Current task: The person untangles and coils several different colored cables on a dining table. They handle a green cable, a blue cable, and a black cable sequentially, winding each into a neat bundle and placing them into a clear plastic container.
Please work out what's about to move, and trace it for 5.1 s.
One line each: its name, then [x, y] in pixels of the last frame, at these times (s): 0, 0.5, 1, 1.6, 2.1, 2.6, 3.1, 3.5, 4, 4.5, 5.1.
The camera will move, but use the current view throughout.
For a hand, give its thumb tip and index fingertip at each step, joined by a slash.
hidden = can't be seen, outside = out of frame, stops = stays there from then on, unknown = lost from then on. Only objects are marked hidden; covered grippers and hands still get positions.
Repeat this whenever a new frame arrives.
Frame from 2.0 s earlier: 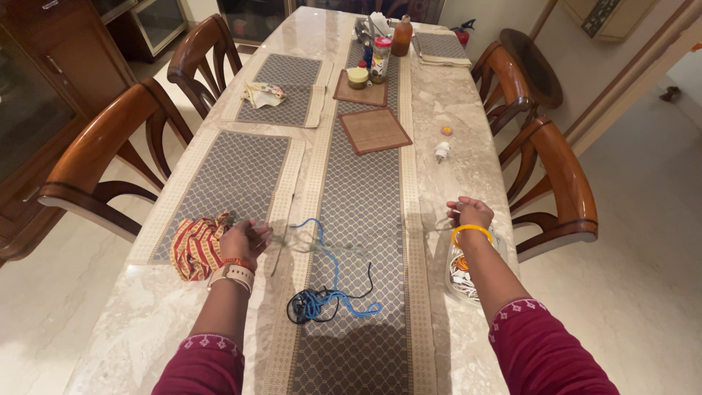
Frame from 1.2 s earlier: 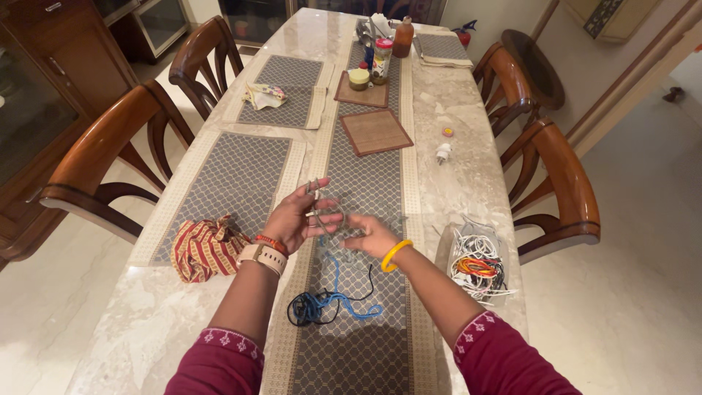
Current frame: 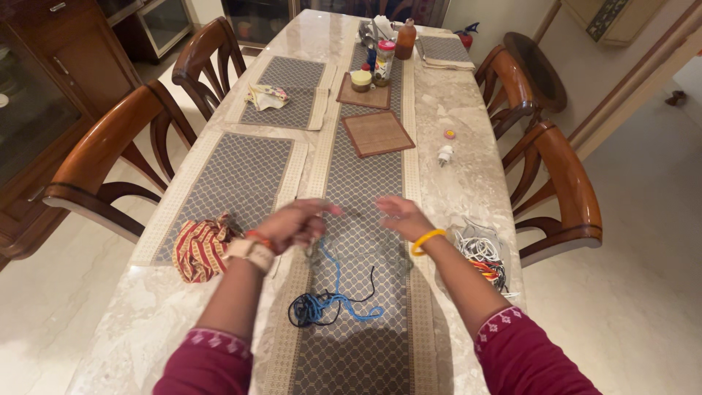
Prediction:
green cable: [356, 233] [369, 234] [329, 256] [300, 258] [310, 265] [321, 276] [320, 275] [315, 276] [319, 278] [328, 275] [328, 253]
left hand: [327, 206]/[340, 215] [280, 208]/[275, 219] [253, 241]/[254, 238] [237, 200]/[271, 234] [307, 249]/[310, 273] [324, 229]/[335, 260] [317, 251]/[327, 275] [303, 262]/[308, 279] [311, 256]/[308, 273] [331, 237]/[337, 259] [324, 217]/[329, 238]
right hand: [382, 224]/[377, 201] [429, 189]/[434, 200] [425, 210]/[438, 216] [436, 192]/[443, 199] [431, 195]/[428, 198] [342, 253]/[335, 250] [423, 164]/[419, 163] [489, 133]/[487, 134] [401, 219]/[398, 219] [348, 250]/[343, 247] [432, 167]/[431, 168]

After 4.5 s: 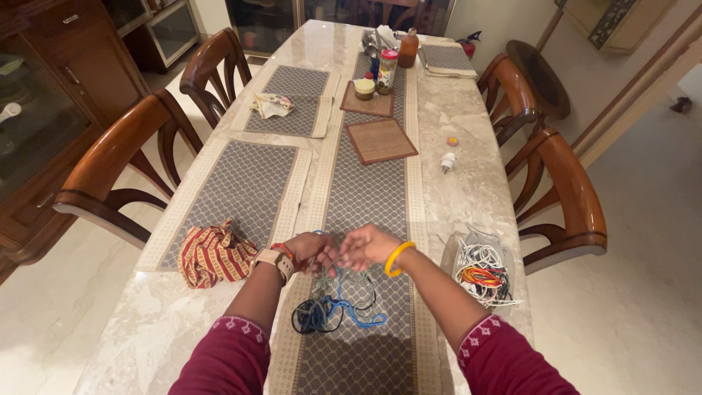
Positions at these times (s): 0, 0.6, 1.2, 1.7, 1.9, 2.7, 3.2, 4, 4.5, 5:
green cable: [329, 280] [329, 258] [333, 248] [363, 217] [364, 223] [362, 218] [358, 224] [361, 222] [360, 223] [356, 226]
left hand: [332, 243]/[338, 264] [326, 223]/[330, 243] [332, 203]/[335, 224] [362, 165]/[359, 175] [349, 168]/[350, 177] [345, 163]/[344, 164] [345, 171]/[344, 165] [352, 166]/[356, 160] [353, 174]/[354, 171] [356, 176]/[354, 176]
right hand: [349, 255]/[344, 252] [432, 174]/[432, 174] [424, 171]/[420, 170] [372, 163]/[370, 164] [401, 140]/[402, 142] [394, 168]/[391, 167] [368, 168]/[368, 168] [367, 171]/[369, 177] [376, 167]/[374, 167] [372, 172]/[370, 171]

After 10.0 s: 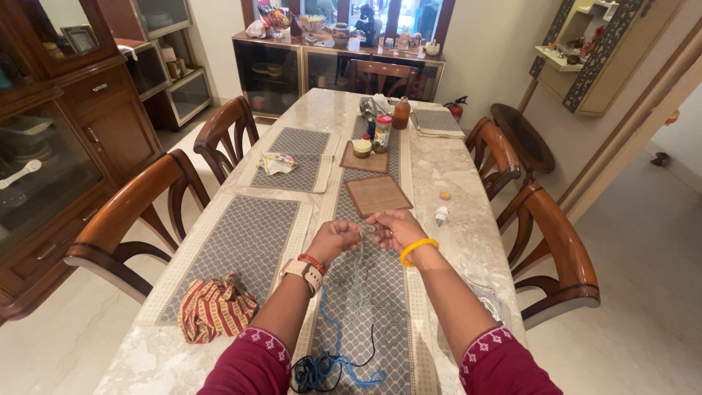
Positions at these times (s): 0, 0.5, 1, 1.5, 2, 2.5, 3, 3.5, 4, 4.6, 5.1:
left hand: [359, 236]/[361, 231] [357, 231]/[353, 228] [356, 226]/[357, 225] [364, 231]/[366, 229] [359, 223]/[358, 223] [360, 229]/[358, 222] [357, 217]/[359, 219] [343, 213]/[340, 216] [342, 211]/[349, 207] [340, 209]/[339, 215] [344, 211]/[348, 218]
right hand: [375, 221]/[370, 224] [370, 234]/[369, 234] [377, 222]/[375, 230] [376, 217]/[374, 222] [370, 231]/[370, 233] [374, 224]/[372, 228] [376, 224]/[376, 232] [378, 228]/[378, 236] [377, 233]/[378, 240] [364, 242]/[364, 241] [363, 240]/[367, 237]

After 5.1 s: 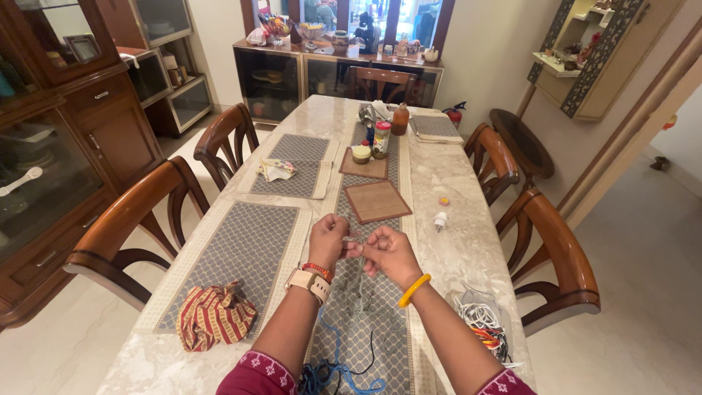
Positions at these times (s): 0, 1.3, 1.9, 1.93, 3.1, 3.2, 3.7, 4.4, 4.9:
green cable: [360, 285] [365, 275] [360, 274] [361, 274] [367, 272] [374, 277] [383, 283] [373, 275] [366, 272]
left hand: [344, 219]/[348, 226] [334, 220]/[349, 223] [352, 219]/[360, 227] [356, 220]/[359, 227] [330, 232]/[326, 230] [356, 231]/[359, 232] [370, 240]/[383, 244] [363, 241]/[378, 251] [340, 217]/[349, 213]
right hand: [362, 247]/[367, 245] [371, 250]/[375, 246] [372, 240]/[364, 220] [370, 240]/[362, 221] [420, 215]/[411, 209] [412, 216]/[402, 210] [400, 234]/[394, 225] [373, 233]/[378, 235] [363, 252]/[364, 260]

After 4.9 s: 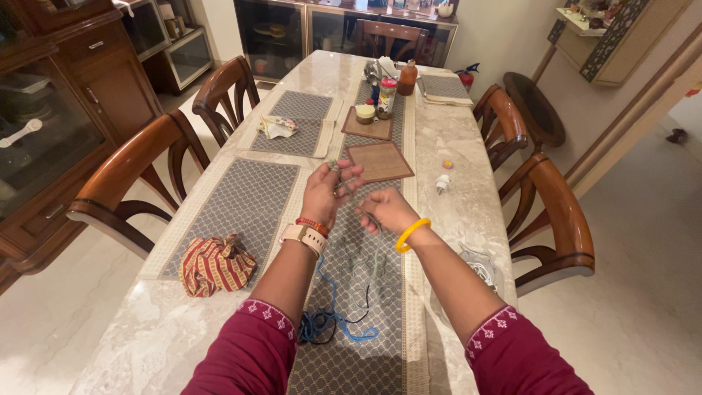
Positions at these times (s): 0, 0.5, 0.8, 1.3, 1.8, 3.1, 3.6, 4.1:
green cable: [362, 225] [363, 217] [356, 201] [357, 212] [359, 192] [360, 203] [370, 201] [363, 190]
left hand: [337, 169]/[347, 166] [365, 195]/[375, 211] [337, 164]/[351, 168] [361, 190]/[368, 202] [336, 162]/[348, 162] [363, 191]/[368, 193] [365, 177]/[377, 183] [365, 187]/[370, 190]
right hand: [360, 206]/[360, 214] [371, 187]/[372, 184] [369, 194]/[368, 197] [367, 192]/[367, 188] [367, 194]/[363, 196] [370, 202]/[369, 199] [383, 179]/[381, 189] [373, 210]/[371, 208]

